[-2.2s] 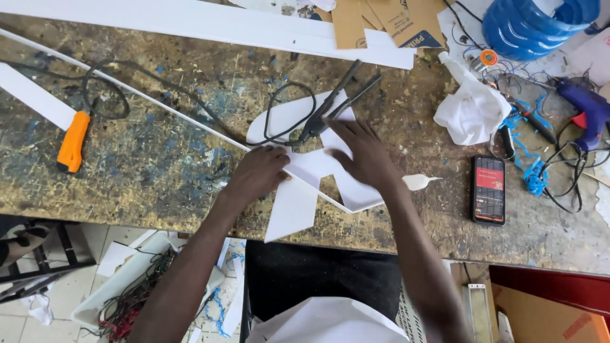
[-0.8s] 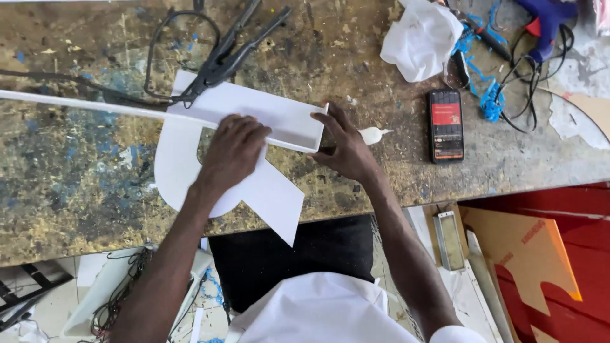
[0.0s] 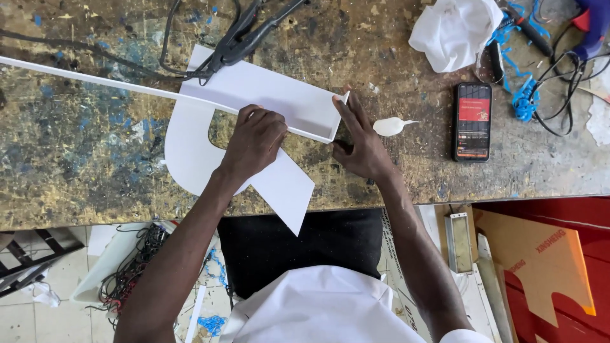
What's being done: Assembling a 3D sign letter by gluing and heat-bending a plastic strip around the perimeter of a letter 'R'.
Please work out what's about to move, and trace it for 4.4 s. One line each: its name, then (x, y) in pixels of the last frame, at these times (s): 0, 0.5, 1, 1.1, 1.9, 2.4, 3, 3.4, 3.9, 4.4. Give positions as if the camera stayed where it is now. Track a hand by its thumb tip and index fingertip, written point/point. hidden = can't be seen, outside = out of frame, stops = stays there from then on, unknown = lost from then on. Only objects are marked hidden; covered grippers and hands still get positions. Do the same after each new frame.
white plastic letter R: (244, 131) (246, 132) (246, 133) (247, 131) (245, 131) (245, 127) (251, 118) (254, 116) (256, 110) (257, 109)
long bent white plastic strip: (176, 96) (175, 96) (173, 96) (174, 94) (177, 96) (192, 98) (199, 99) (213, 102) (217, 98) (220, 97)
small white glue bottle: (390, 126) (390, 126) (390, 126) (390, 126) (390, 126) (377, 93) (325, 96) (324, 98) (326, 99) (332, 98)
right hand: (337, 147)/(335, 99) (332, 140)/(325, 111) (333, 139)/(326, 109) (332, 140)/(328, 109) (385, 135)/(423, 123) (376, 106)/(389, 84) (315, 108)/(316, 88) (316, 109)/(316, 93) (315, 111)/(320, 95) (322, 110)/(326, 94)

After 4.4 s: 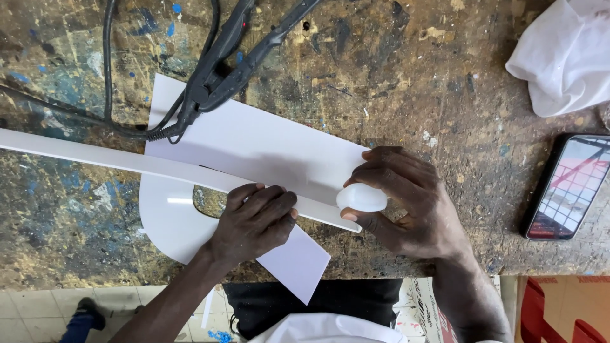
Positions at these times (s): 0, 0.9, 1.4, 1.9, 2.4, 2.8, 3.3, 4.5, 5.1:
white plastic letter R: (251, 183) (250, 182) (248, 184) (245, 192) (240, 198) (239, 205) (240, 206) (240, 206) (243, 201)
long bent white plastic strip: (195, 174) (196, 174) (191, 173) (170, 174) (138, 167) (107, 169) (103, 174) (111, 179) (117, 175)
small white glue bottle: (362, 198) (356, 202) (340, 202) (433, 154) (453, 170) stops
left hand: (292, 211)/(295, 215) (294, 210)/(287, 219) (293, 209)/(286, 220) (290, 207)/(284, 221) (287, 196)/(287, 207) (286, 197)/(288, 207) (290, 191)/(290, 198) (288, 207)/(294, 208) (295, 193)/(295, 190)
right hand: (345, 211)/(354, 181) (337, 217)/(344, 186) (325, 225)/(330, 186) (427, 176)/(467, 140) (431, 176)/(461, 157) (440, 216)/(437, 219) (328, 218)/(328, 207) (328, 204)/(324, 175) (326, 205)/(331, 180)

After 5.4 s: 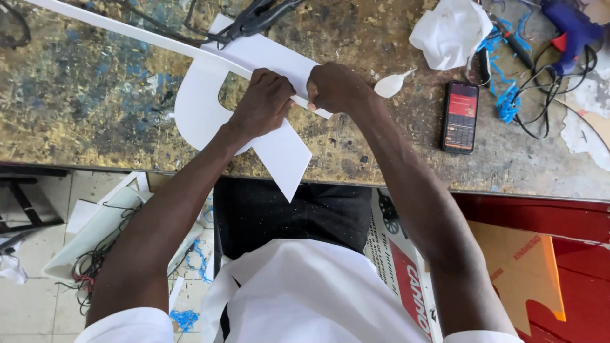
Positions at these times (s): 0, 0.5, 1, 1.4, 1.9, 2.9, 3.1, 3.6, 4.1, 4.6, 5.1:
white plastic letter R: (254, 101) (254, 102) (256, 104) (257, 101) (256, 100) (257, 104) (259, 104) (262, 102) (261, 104) (261, 110) (273, 108)
long bent white plastic strip: (186, 50) (184, 53) (189, 54) (195, 55) (195, 51) (187, 54) (185, 58) (182, 49) (135, 37) (106, 27) (136, 43)
black corded flat iron: (259, 16) (259, 16) (259, 16) (259, 16) (259, 16) (259, 16) (259, 16) (259, 16) (259, 16) (264, 9) outside
left hand: (296, 101)/(292, 96) (297, 101)/(292, 100) (303, 94)/(292, 103) (301, 95)/(291, 103) (302, 93)/(291, 101) (301, 94)/(293, 102) (301, 94)/(296, 100) (280, 93)/(286, 76) (282, 95)/(284, 82) (286, 94)/(285, 83) (284, 94)/(293, 85)
right hand: (313, 106)/(314, 96) (310, 108)/(316, 93) (310, 106)/(312, 91) (302, 121)/(311, 95) (312, 122)/(353, 64) (319, 115)/(352, 63) (321, 116)/(352, 60) (324, 112)/(356, 59) (323, 87)/(338, 63) (264, 36)/(241, 15) outside

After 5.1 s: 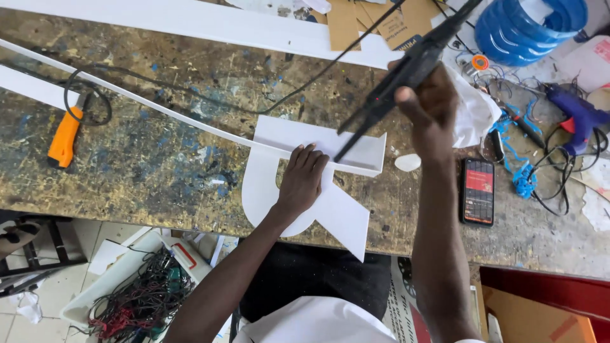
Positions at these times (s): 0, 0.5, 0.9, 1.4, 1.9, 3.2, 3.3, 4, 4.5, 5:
white plastic letter R: (307, 179) (315, 179) (313, 173) (314, 175) (316, 179) (312, 175) (312, 174) (310, 163) stops
long bent white plastic strip: (200, 125) (227, 132) (237, 133) (249, 140) (269, 146) (249, 142) (247, 141) (256, 148) stops
black corded flat iron: (400, 84) (386, 150) (402, 159) (448, 163) (484, 207) (414, 164) (405, 159) (382, 176) (375, 164) (375, 161)
left hand: (317, 167)/(325, 160) (335, 164)/(339, 157) (333, 165)/(338, 165) (343, 165)/(335, 170) (340, 166)/(337, 169) (332, 168)/(332, 161) (326, 166)/(331, 163) (325, 160)/(328, 164) (316, 166)/(328, 162) (316, 170)/(328, 163)
right hand: (395, 91)/(398, 70) (369, 165)/(388, 135) (367, 176)/(377, 151) (415, 186)/(437, 145) (447, 222)/(466, 192) (384, 184)/(403, 149) (376, 179)/(394, 144) (360, 186)/(368, 159) (352, 185)/(365, 149) (351, 178)/(365, 146)

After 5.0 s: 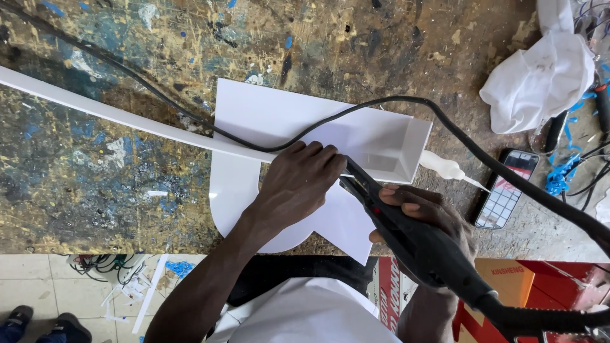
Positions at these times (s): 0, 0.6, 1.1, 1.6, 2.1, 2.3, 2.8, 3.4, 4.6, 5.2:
white plastic letter R: (302, 167) (306, 169) (303, 179) (306, 181) (306, 182) (304, 179) (303, 176) (307, 182) (303, 169) (304, 170)
long bent white plastic strip: (217, 146) (213, 144) (180, 132) (178, 135) (179, 136) (178, 132) (171, 143) (175, 153) (174, 183) (189, 191)
black corded flat iron: (419, 240) (415, 222) (410, 231) (409, 220) (402, 211) (407, 219) (446, 183) (338, 76) stops
left hand: (313, 171)/(332, 169) (326, 169)/(343, 161) (344, 176)/(347, 152) (342, 175)/(347, 150) (344, 175)/(348, 150) (320, 163)/(326, 147) (314, 159)/(320, 153) (315, 166)/(321, 165) (316, 188)/(311, 187) (306, 193)/(312, 193)
right hand: (371, 239)/(407, 206) (368, 218)/(396, 195) (377, 230)/(403, 201) (371, 218)/(408, 191) (374, 212)/(400, 184) (372, 219)/(399, 193) (405, 177)/(445, 150) (358, 171)/(357, 159) (335, 196)/(330, 182) (342, 206)/(332, 187)

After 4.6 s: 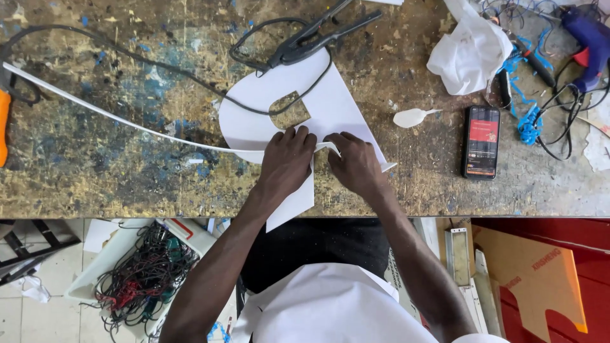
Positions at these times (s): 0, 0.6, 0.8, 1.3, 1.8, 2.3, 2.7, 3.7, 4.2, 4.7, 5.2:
white plastic letter R: (300, 133) (301, 134) (299, 134) (300, 131) (301, 130) (301, 131) (306, 151) (303, 154) (300, 148) (297, 144) (296, 140)
long bent white plastic strip: (205, 147) (216, 154) (212, 154) (213, 154) (215, 153) (215, 153) (218, 118) (196, 115) (205, 116) (219, 124) (229, 131)
black corded flat iron: (310, 40) (310, 40) (310, 40) (310, 40) (310, 40) (310, 40) (310, 40) (391, 39) (392, 140) (379, 152) (376, 153)
left hand: (313, 149)/(309, 149) (307, 159)/(311, 155) (308, 157)/(311, 154) (313, 154)/(318, 148) (313, 159)/(316, 149) (314, 157)/(322, 145) (315, 146)/(336, 147) (321, 149)/(330, 149) (328, 158)/(338, 133) (337, 161)/(342, 140) (326, 153)/(337, 138)
right hand: (329, 152)/(323, 142) (335, 159)/(325, 143) (334, 158)/(324, 144) (333, 155)/(325, 145) (351, 195)/(325, 134) (359, 191)/(337, 138) (377, 168)/(346, 142) (358, 71)/(387, 32) (359, 154)/(374, 131) (369, 171)/(377, 142) (355, 172)/(373, 135)

